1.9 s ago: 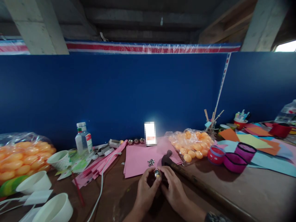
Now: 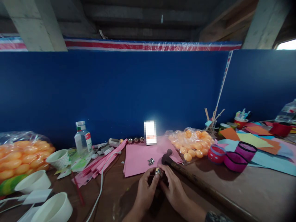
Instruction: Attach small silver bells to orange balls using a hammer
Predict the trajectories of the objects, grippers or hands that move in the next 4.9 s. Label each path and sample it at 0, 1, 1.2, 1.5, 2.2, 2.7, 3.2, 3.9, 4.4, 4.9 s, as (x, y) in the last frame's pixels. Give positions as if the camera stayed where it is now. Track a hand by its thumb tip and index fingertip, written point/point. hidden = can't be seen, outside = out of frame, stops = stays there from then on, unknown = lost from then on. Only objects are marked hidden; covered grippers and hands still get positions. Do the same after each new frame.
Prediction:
right hand: (164, 180)/(159, 167) (164, 181)/(158, 169) (164, 182)/(158, 168) (162, 180)/(158, 167) (163, 180)/(158, 167) (163, 181)/(158, 169) (164, 185)/(158, 174) (165, 181)/(158, 174) (164, 174)/(159, 169) (165, 173)/(160, 169)

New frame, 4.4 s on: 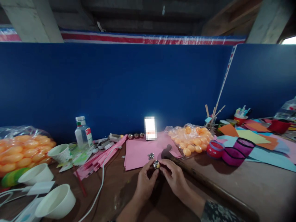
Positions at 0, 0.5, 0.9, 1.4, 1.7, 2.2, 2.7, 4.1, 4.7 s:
left hand: (158, 170)/(156, 159) (158, 172)/(156, 160) (157, 173)/(156, 162) (159, 174)/(157, 164) (161, 175)/(156, 166) (159, 173)/(157, 164) (158, 171)/(156, 161) (156, 173)/(159, 164) (155, 175)/(159, 165)
right hand: (164, 168)/(159, 163) (164, 167)/(160, 164) (165, 168)/(160, 166) (166, 168)/(162, 167) (165, 170)/(159, 167) (164, 168)/(159, 167) (164, 169)/(160, 166) (163, 171)/(160, 169) (163, 171)/(160, 170)

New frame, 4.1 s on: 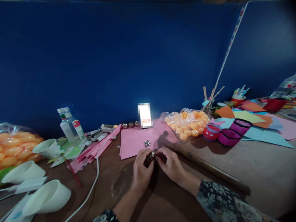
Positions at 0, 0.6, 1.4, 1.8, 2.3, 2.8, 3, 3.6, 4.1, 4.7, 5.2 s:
ball covered with small silver bells: (153, 155) (152, 156) (152, 155) (152, 155) (153, 153) (152, 154) (152, 154) (151, 156) (156, 161) (157, 165) (157, 164)
left hand: (151, 160)/(154, 151) (151, 161)/(154, 152) (152, 161)/(154, 152) (153, 160)/(151, 149) (154, 158)/(152, 148) (152, 156)/(152, 149) (152, 156)/(152, 149) (155, 157)/(154, 149) (157, 160)/(159, 155) (159, 163)/(162, 158) (159, 163)/(163, 158)
right hand: (158, 157)/(156, 156) (159, 157)/(156, 156) (158, 157)/(156, 157) (158, 156)/(156, 155) (157, 152)/(155, 151) (156, 156)/(154, 152) (155, 156)/(154, 152) (158, 156)/(155, 152) (159, 132)/(157, 132) (149, 139)/(148, 140) (148, 140)/(146, 141)

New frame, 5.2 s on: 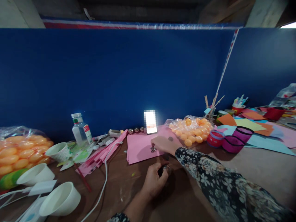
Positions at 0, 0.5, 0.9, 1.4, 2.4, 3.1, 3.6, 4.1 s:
ball covered with small silver bells: (166, 169) (166, 168) (166, 168) (167, 167) (166, 168) (166, 168) (162, 161) (157, 158)
wooden-handled claw hammer: (171, 139) (171, 139) (171, 139) (171, 139) (171, 139) (171, 139) (171, 139) (179, 154)
left hand: (168, 168)/(170, 163) (168, 168)/(171, 164) (168, 167)/(171, 163) (169, 167)/(170, 160) (168, 168)/(170, 162) (167, 168)/(170, 161) (162, 161)/(162, 152) (162, 162)/(156, 149)
right hand: (155, 145)/(153, 147) (154, 149)/(153, 150) (156, 147)/(155, 149) (156, 148)/(154, 148) (156, 147)/(154, 147) (156, 148)/(154, 148) (163, 142)/(162, 143) (181, 154)/(181, 153)

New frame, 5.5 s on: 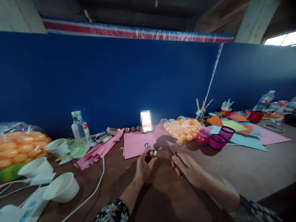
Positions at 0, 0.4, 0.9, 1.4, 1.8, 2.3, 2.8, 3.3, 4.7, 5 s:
left hand: (156, 157)/(153, 148) (155, 155)/(155, 153) (155, 155)/(151, 150) (152, 154)/(152, 150) (151, 153)/(152, 149) (149, 153)/(149, 145) (149, 153)/(149, 147) (151, 154)/(149, 144) (158, 161)/(155, 149) (159, 161)/(157, 149)
right hand: (173, 157)/(174, 166) (174, 157)/(174, 166) (173, 161)/(174, 170) (172, 162)/(171, 163) (172, 163)/(171, 165) (173, 160)/(169, 158) (172, 162)/(169, 160) (172, 162)/(167, 156) (174, 165)/(169, 155) (173, 166)/(168, 154)

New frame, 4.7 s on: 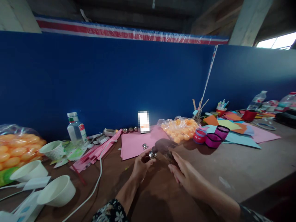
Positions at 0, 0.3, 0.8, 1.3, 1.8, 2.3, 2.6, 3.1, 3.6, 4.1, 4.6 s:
ball covered with small silver bells: (152, 155) (152, 155) (150, 153) (150, 153) (151, 154) (150, 152) (151, 152) (148, 153) (149, 152) (146, 150) (144, 150)
wooden-handled claw hammer: (168, 155) (168, 157) (171, 153) (170, 153) (169, 153) (170, 152) (170, 152) (167, 156) (168, 155) (169, 155) (170, 146)
left hand: (156, 161)/(153, 149) (157, 161)/(154, 149) (151, 157)/(149, 146) (150, 155)/(148, 146) (148, 154)/(148, 146) (147, 153)/(147, 145) (147, 153)/(149, 148) (149, 155)/(148, 148) (148, 155)/(149, 152) (145, 152)/(147, 150) (142, 150)/(145, 149)
right hand: (171, 165)/(166, 155) (171, 166)/(166, 154) (173, 161)/(168, 153) (171, 162)/(167, 157) (171, 161)/(168, 159) (171, 161)/(168, 159) (170, 160)/(167, 157) (170, 164)/(166, 155) (170, 164)/(167, 155) (171, 162)/(166, 158) (174, 150)/(172, 142)

